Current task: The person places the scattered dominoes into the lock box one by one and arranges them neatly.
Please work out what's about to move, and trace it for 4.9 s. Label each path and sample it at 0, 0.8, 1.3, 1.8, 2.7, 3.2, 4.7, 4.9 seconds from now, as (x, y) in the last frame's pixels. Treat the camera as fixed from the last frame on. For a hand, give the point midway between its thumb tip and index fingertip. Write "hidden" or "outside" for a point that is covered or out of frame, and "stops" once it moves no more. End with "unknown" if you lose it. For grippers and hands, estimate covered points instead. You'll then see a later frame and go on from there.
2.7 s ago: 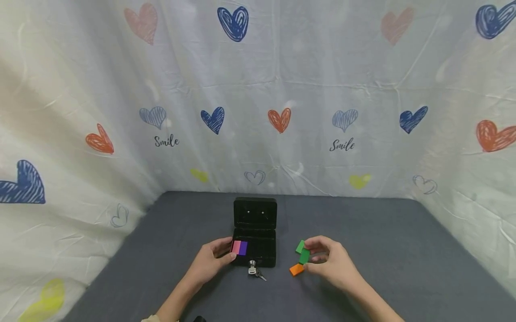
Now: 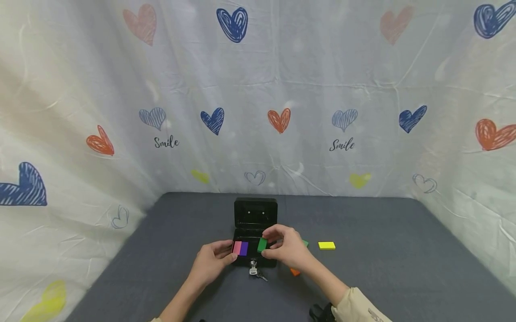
dark green domino: (262, 245) (258, 244) (255, 243) (255, 243) (251, 248) stops
right hand: (260, 244) (257, 244) (254, 241) (253, 242) (249, 247) (249, 248) (264, 235) (275, 232)

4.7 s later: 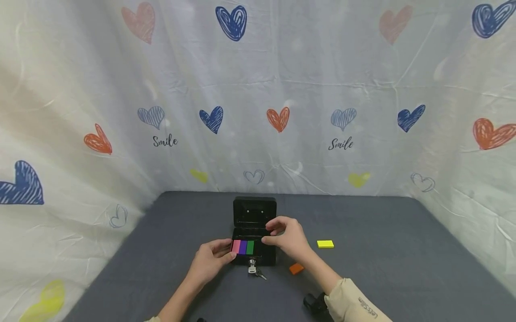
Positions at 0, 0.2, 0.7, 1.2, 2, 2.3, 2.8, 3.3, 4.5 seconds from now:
light green domino: (301, 245) (301, 245) (301, 245) (301, 245) (300, 247) (300, 247) (301, 247) (298, 244) (279, 240)
right hand: (262, 234) (273, 231) (298, 237) (303, 241) (299, 249) (299, 250) (299, 248) (297, 244) (278, 240)

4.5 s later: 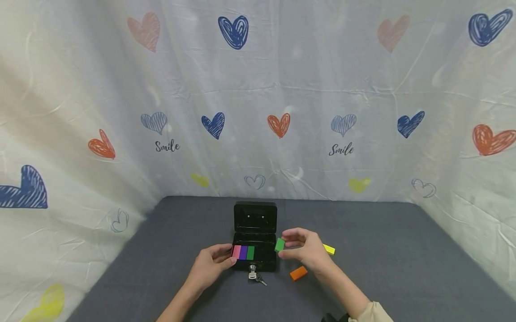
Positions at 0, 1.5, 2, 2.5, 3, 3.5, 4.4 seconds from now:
light green domino: (280, 244) (268, 246) (266, 250) (262, 248) (260, 246) (257, 251) (257, 253)
right hand: (279, 245) (267, 246) (265, 250) (261, 249) (259, 247) (256, 251) (256, 253)

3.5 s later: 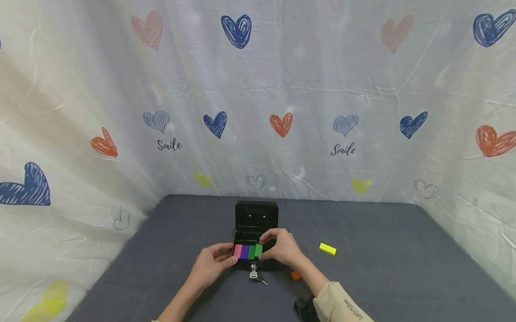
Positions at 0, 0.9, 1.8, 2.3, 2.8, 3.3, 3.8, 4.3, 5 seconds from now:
right hand: (257, 250) (257, 252) (256, 250) (256, 249) (256, 248) (271, 250) (289, 263) (297, 270) (294, 272)

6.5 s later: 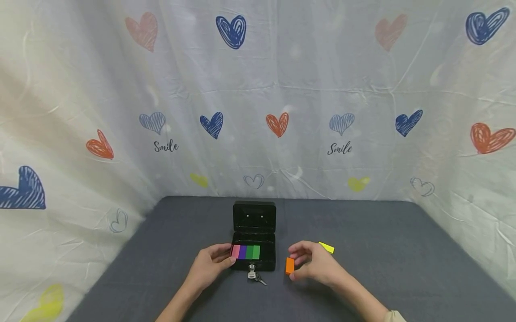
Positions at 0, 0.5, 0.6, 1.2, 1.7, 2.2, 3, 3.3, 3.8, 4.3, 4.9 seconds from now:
orange domino: (290, 266) (277, 256) (274, 253) (268, 247) (269, 248) (268, 248) (266, 248) (264, 247) (262, 251) stops
right hand: (287, 265) (275, 255) (271, 252) (265, 246) (267, 249) (266, 250) (264, 251) stops

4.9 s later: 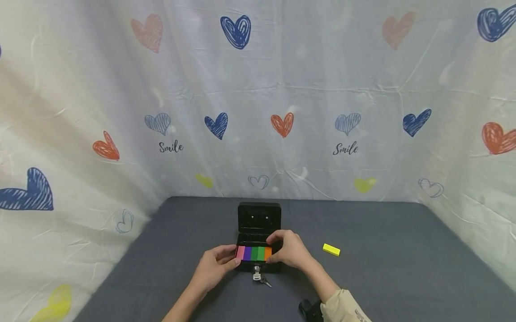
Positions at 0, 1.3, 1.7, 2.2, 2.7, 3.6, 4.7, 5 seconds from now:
right hand: (265, 253) (281, 244) (297, 240) (323, 236) (332, 242) (331, 247) (328, 252) (324, 249)

